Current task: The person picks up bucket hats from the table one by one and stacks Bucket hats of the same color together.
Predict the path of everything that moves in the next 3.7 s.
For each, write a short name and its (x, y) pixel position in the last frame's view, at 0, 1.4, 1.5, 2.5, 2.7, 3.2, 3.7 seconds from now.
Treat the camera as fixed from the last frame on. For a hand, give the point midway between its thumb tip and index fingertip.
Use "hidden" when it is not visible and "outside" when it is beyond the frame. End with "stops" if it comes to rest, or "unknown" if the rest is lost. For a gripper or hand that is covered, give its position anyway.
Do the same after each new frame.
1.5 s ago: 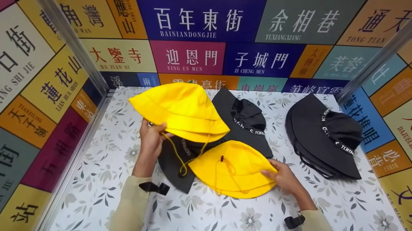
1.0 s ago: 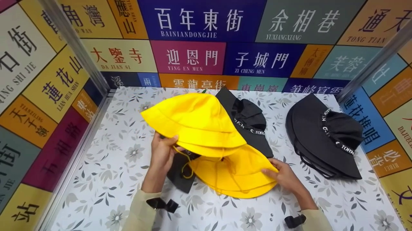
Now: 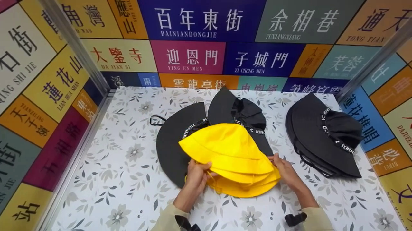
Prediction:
yellow bucket hats with chin cord: (227, 151) (231, 159) (231, 159) (234, 163) (233, 164) (232, 164) (224, 160)
yellow bucket hats with chin cord: (241, 187) (241, 187) (241, 187) (239, 192) (238, 192) (237, 190) (228, 187)
left hand: (212, 155) (200, 160) (198, 157) (206, 158) (209, 161) (208, 162) (195, 159)
right hand: (275, 153) (266, 160) (266, 160) (267, 161) (267, 161) (264, 160) (259, 155)

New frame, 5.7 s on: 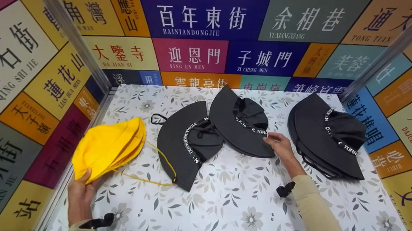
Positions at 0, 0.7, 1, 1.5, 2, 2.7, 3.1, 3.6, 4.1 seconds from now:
dark gray bucket hats with lettered band: (240, 123) (240, 123) (240, 121) (243, 124) (245, 123) (248, 121) (246, 122) (238, 134) (233, 145)
right hand: (270, 132) (266, 134) (266, 136) (267, 138) (270, 132) (272, 127) (271, 128) (269, 137) (268, 147)

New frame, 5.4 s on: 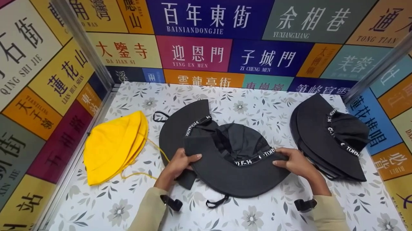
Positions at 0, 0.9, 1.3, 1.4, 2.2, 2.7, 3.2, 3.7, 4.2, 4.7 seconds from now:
dark gray TORNADO bucket hat: (183, 130) (183, 130) (183, 130) (183, 130) (183, 130) (182, 137) (182, 138) (182, 133) (179, 117) (172, 98)
left hand: (206, 153) (205, 152) (195, 136) (192, 132) (172, 114) (172, 121) (171, 125) (168, 123) (157, 112) (149, 105)

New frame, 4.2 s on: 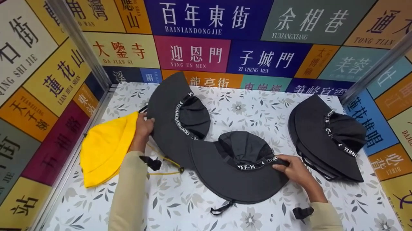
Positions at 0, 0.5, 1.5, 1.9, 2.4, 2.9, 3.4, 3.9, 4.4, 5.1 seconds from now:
dark gray TORNADO bucket hat: (178, 119) (172, 101) (173, 92) (187, 100) (207, 115) (225, 135) (237, 149) (240, 158) (245, 161) (244, 161)
left hand: (155, 113) (147, 106) (152, 105) (167, 113) (187, 130) (207, 150) (219, 164) (224, 171) (227, 188) (200, 141)

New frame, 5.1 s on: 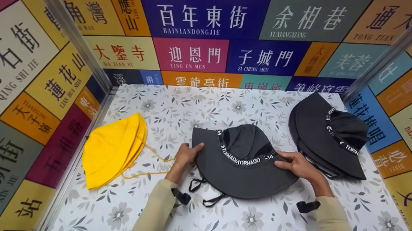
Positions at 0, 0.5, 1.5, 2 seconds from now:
dark gray TORNADO bucket hat: (243, 160) (238, 160) (226, 137) (226, 133)
left hand: (200, 141) (198, 141) (185, 129) (187, 127)
right hand: (277, 154) (275, 151) (278, 127) (275, 120)

